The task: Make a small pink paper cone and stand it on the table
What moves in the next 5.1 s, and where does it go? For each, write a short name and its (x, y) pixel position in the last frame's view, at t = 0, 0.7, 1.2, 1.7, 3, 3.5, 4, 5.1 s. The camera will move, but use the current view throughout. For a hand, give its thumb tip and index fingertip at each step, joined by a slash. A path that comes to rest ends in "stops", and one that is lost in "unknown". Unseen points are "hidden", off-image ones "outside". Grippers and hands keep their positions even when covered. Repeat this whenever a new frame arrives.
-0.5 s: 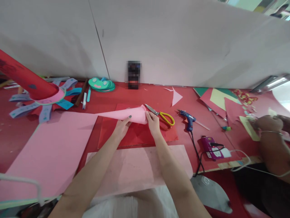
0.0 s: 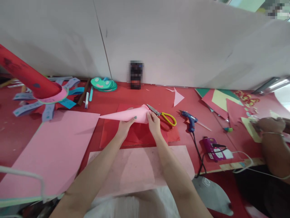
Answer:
left hand: (136, 117)/(132, 107) (140, 119)/(136, 111) (140, 119)/(135, 111) (140, 119)/(135, 110) (139, 120)/(136, 111) (143, 122)/(139, 111) (141, 119)/(136, 108) (140, 119)/(134, 109)
right hand: (148, 113)/(145, 116) (149, 112)/(149, 112) (148, 112)/(149, 112) (150, 111)/(150, 112) (149, 112)/(148, 116) (151, 111)/(150, 113) (151, 110)/(150, 115) (156, 109)/(154, 112)

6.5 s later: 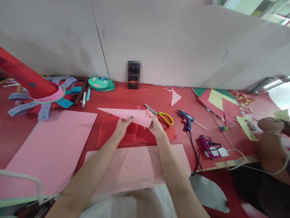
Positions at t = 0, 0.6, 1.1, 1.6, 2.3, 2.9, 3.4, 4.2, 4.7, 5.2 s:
left hand: (133, 116)/(131, 114) (131, 115)/(129, 112) (132, 116)/(129, 112) (138, 121)/(134, 112) (133, 116)/(129, 108) (137, 118)/(133, 110) stops
right hand: (149, 112)/(147, 115) (144, 115)/(146, 120) (145, 113)/(147, 119) (147, 111)/(148, 117) stops

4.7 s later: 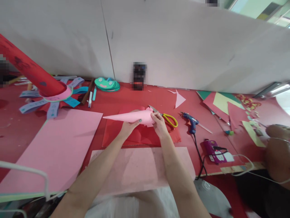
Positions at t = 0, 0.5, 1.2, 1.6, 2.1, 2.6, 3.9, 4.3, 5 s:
left hand: (141, 119)/(139, 110) (142, 120)/(140, 111) (141, 118)/(138, 110) (142, 117)/(139, 109) (142, 117)/(137, 108) (140, 118)/(136, 110) (135, 114)/(133, 109) stops
right hand: (152, 114)/(153, 117) (153, 113)/(154, 118) (151, 112)/(153, 119) (156, 111)/(151, 115) (152, 112)/(151, 115) (152, 112)/(150, 115) (157, 110)/(150, 112) (151, 114)/(149, 114) (150, 113)/(150, 118)

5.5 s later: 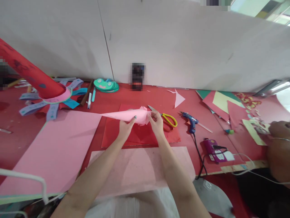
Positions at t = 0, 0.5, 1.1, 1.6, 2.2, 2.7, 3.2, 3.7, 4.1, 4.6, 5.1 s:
right hand: (148, 114)/(149, 113) (149, 113)/(149, 116) (150, 114)/(150, 115) (150, 114)/(150, 117) (152, 112)/(150, 116) (150, 113)/(151, 120) (156, 110)/(148, 112) (149, 114)/(147, 115) (149, 113)/(149, 113) (150, 113)/(148, 117) (150, 114)/(148, 118)

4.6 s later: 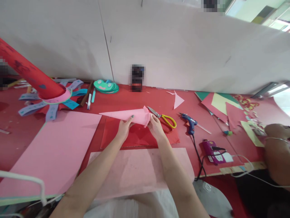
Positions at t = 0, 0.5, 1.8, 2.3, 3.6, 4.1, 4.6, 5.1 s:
left hand: (133, 116)/(131, 112) (134, 116)/(132, 112) (138, 119)/(135, 112) (135, 117)/(133, 111) (134, 115)/(131, 110) (134, 115)/(131, 114) (135, 116)/(132, 111) (135, 117)/(132, 111)

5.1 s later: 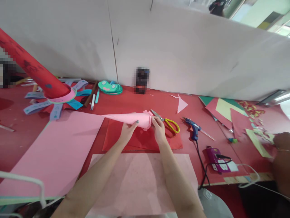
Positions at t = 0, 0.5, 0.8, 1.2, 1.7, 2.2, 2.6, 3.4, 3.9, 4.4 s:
small pink paper cone: (131, 119) (131, 121) (134, 121) (133, 121) (131, 120) (132, 121) (120, 105) (129, 83) (126, 82) (126, 82)
left hand: (139, 120)/(136, 113) (139, 119)/(135, 111) (141, 120)/(138, 114) (140, 119)/(136, 117) (137, 118)/(135, 117) (140, 120)/(137, 117) (129, 105)/(121, 96) (128, 100)/(121, 90) (128, 102)/(127, 96) (131, 101)/(129, 96)
right hand: (152, 118)/(151, 119) (152, 119)/(151, 121) (153, 119)/(152, 122) (153, 118)/(150, 123) (153, 118)/(150, 123) (151, 120)/(149, 122) (153, 117)/(149, 117) (148, 117)/(145, 119) stops

